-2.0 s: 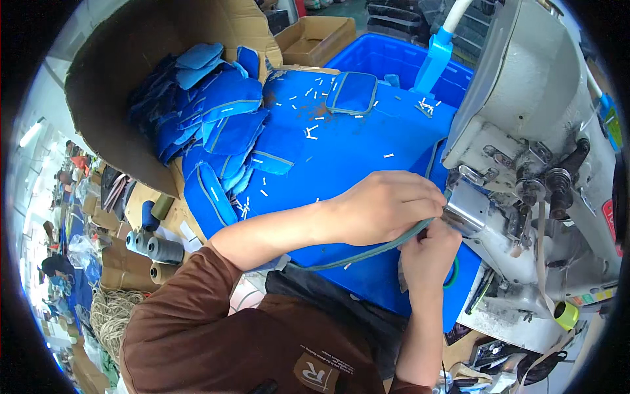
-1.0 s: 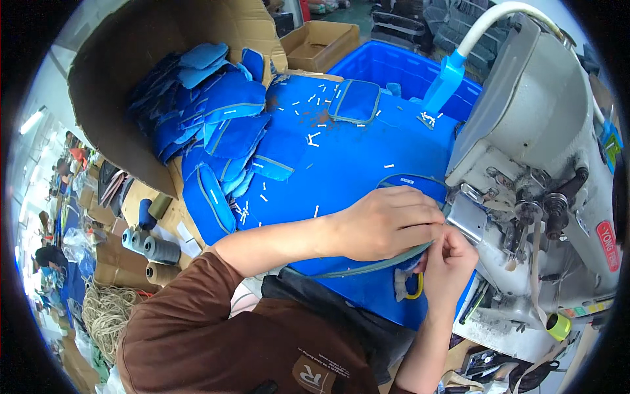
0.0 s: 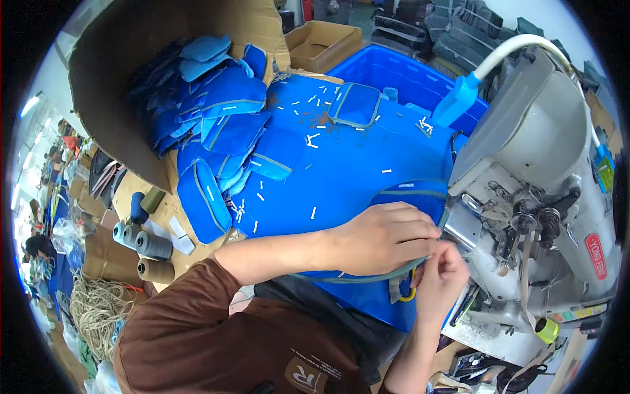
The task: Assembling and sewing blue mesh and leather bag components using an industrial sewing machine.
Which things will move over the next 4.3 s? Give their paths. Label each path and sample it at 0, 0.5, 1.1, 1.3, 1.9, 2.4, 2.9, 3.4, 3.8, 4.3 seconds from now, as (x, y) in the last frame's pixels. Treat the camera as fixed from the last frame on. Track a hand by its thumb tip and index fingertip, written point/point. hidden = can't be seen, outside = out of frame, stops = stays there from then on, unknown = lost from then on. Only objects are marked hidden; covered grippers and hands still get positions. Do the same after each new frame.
blue mesh bag panel with gray edging: (413, 202) (422, 204) (418, 192) (420, 195) (422, 196) (411, 250) (411, 239) (415, 234) (422, 230) (418, 239)
long gray piping strip: (374, 278) (375, 277) (368, 256) (364, 259) (364, 262) (372, 269) (378, 271) (394, 273) (433, 250) (401, 258)
left hand: (416, 254)/(432, 245) (416, 246)/(434, 238) (421, 229)/(432, 220) (418, 234)/(433, 229) (418, 238)/(434, 230) (421, 240)/(441, 232) (421, 245)/(437, 235) (423, 252)/(439, 236) (434, 245)/(434, 231) (435, 232)/(431, 238)
right hand: (431, 242)/(424, 258) (424, 242)/(419, 252) (401, 227)/(402, 237) (404, 232)/(405, 242) (418, 237)/(412, 246) (438, 234)/(429, 239) (427, 246)/(428, 240) (426, 259)/(425, 259) (435, 256)/(430, 254) (440, 249)/(429, 252)

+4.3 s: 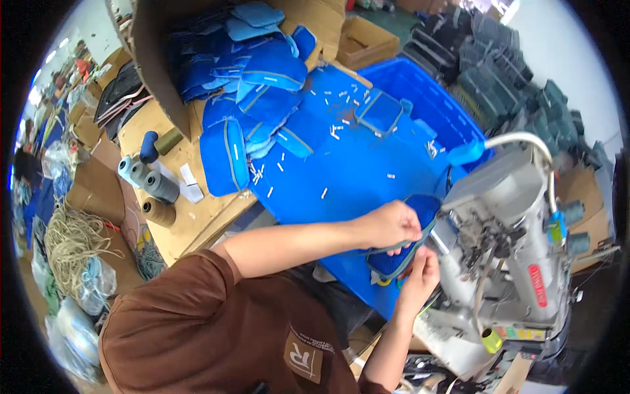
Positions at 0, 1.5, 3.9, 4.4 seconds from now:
blue mesh bag panel with gray edging: (406, 236) (411, 224) (406, 230) (406, 230)
long gray piping strip: (389, 248) (401, 247) (415, 224) (415, 222)
scissors with green and yellow handles: (386, 278) (386, 278) (398, 297) (400, 294)
left hand: (420, 235)/(415, 239) (414, 241)/(408, 251) (428, 235)/(416, 247) (427, 235)/(418, 246)
right hand: (421, 248)/(411, 249) (392, 285)/(410, 268) (406, 313)/(377, 307) (410, 309)/(378, 304)

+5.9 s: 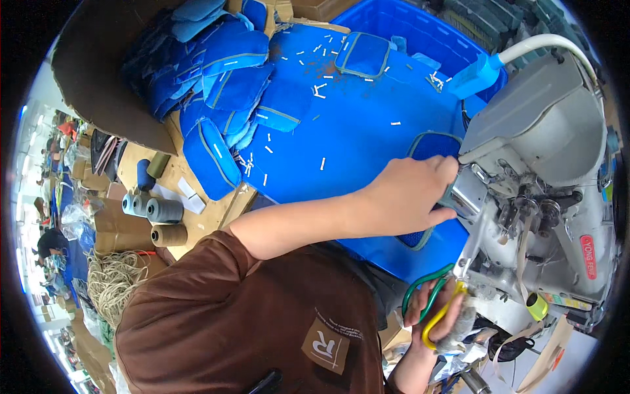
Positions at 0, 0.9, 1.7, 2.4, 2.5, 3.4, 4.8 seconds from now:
blue mesh bag panel with gray edging: (428, 187) (424, 198) (425, 197) (425, 193) (424, 192) (421, 201) (422, 194)
long gray piping strip: (446, 195) (445, 187) (442, 183) (437, 185) (429, 187) (435, 189) (437, 176)
scissors with green and yellow handles: (460, 270) (472, 244) (483, 235) (431, 253) (427, 246) stops
left hand: (448, 207)/(440, 182) (439, 180)/(443, 175) (447, 203)/(449, 175) (438, 189)/(438, 175) (436, 194)/(432, 186) (427, 193)/(457, 189) (444, 185)/(442, 174)
right hand: (470, 292)/(437, 284) (469, 269)/(480, 266) (474, 259)/(498, 249) (436, 270)/(446, 262) (445, 253)/(454, 243) (439, 217)/(445, 214) (446, 195)/(441, 200)

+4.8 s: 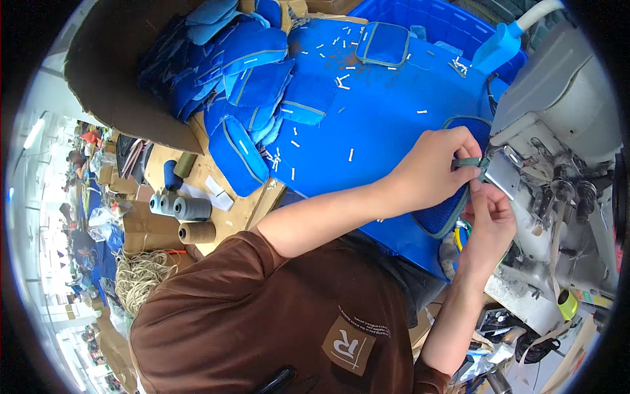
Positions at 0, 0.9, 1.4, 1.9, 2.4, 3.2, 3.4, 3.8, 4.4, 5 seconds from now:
long gray piping strip: (468, 163) (465, 163) (469, 169) (476, 188) (463, 150) (469, 165) (465, 165) (464, 159) (455, 197) (462, 197)
left hand: (475, 171)/(473, 160) (475, 174)/(464, 183) (469, 176)/(464, 166) (464, 178)/(466, 169) (473, 171)/(463, 175) (471, 178)/(460, 174) (470, 179)/(462, 178) (468, 180)/(461, 179) (449, 198)/(472, 186) (455, 196)/(479, 175)
right hand: (477, 182)/(473, 188) (486, 180)/(475, 183) (479, 179)/(474, 180) (480, 176)/(472, 183) (479, 178)/(471, 183) (485, 180)/(475, 182) (481, 180)/(473, 183) (478, 182)/(472, 183) (466, 199)/(467, 190) (470, 193)/(468, 184)

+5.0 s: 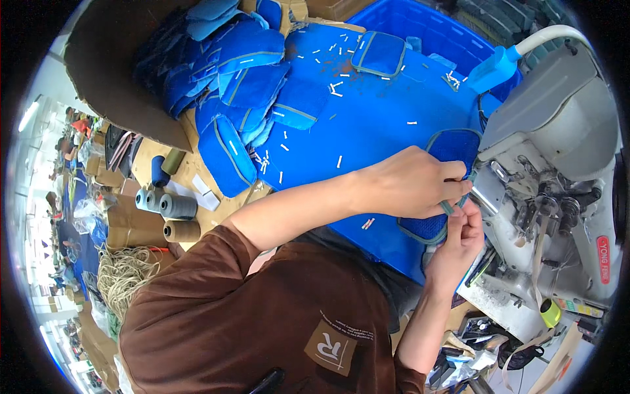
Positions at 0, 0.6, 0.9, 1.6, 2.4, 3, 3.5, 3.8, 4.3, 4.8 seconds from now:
blue mesh bag panel with gray edging: (441, 185) (447, 174) (451, 175) (453, 165) (465, 152) (460, 155) (417, 164) (413, 165) (367, 40) (367, 63)
long gray piping strip: (448, 208) (446, 193) (448, 193) (444, 196) (454, 193) (466, 203) (405, 206) (400, 205) (402, 209) (405, 214)
scissors with green and yellow handles: (430, 256) (430, 256) (430, 256) (430, 256) (443, 240) (448, 241) (440, 254) (426, 214) (446, 212) (415, 235)
left hand: (441, 207)/(465, 188) (455, 195)/(466, 178) (457, 194)/(466, 181) (439, 195)/(463, 178) (462, 194)/(472, 167) (465, 211)/(471, 163) (400, 197)/(415, 174) (390, 195)/(408, 168) (375, 69)/(376, 39) (438, 167)/(438, 196)
right hand: (456, 204)/(454, 196) (459, 200)/(459, 193) (458, 202)/(448, 217) (463, 193)/(451, 213) (444, 267)/(463, 250) (449, 265)/(460, 251) (424, 271)/(451, 261) (414, 236)/(444, 230) (442, 245)/(456, 231) (391, 218)/(409, 190)

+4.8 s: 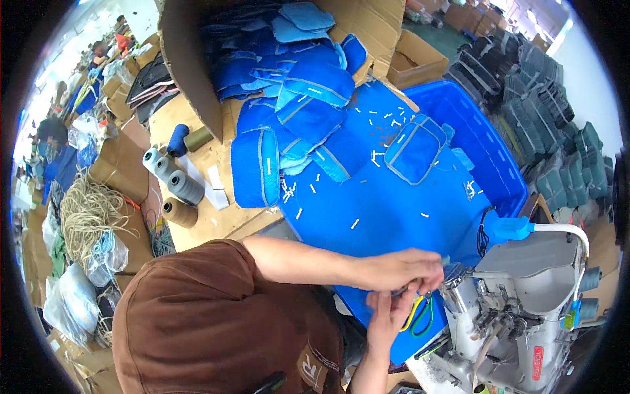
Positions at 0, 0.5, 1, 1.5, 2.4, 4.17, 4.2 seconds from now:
long gray piping strip: (399, 291) (392, 276) (354, 306) (355, 306) (403, 288) (372, 319) (372, 318)
blue mesh panel with light blue band: (255, 167) (255, 167) (251, 174) (402, 239) (365, 288) (408, 293) (408, 293)
left hand: (441, 268)/(430, 287) (387, 251)/(388, 248) (272, 162)/(267, 128) (363, 180)/(360, 198) (403, 278)/(413, 276) (414, 314)/(423, 300) (413, 314)/(422, 300)
right hand: (385, 289)/(405, 272) (383, 297)/(377, 293) (409, 313)/(402, 306) (386, 290)/(379, 290) (400, 300)/(403, 297) (415, 317)/(426, 325) (415, 317)/(426, 326)

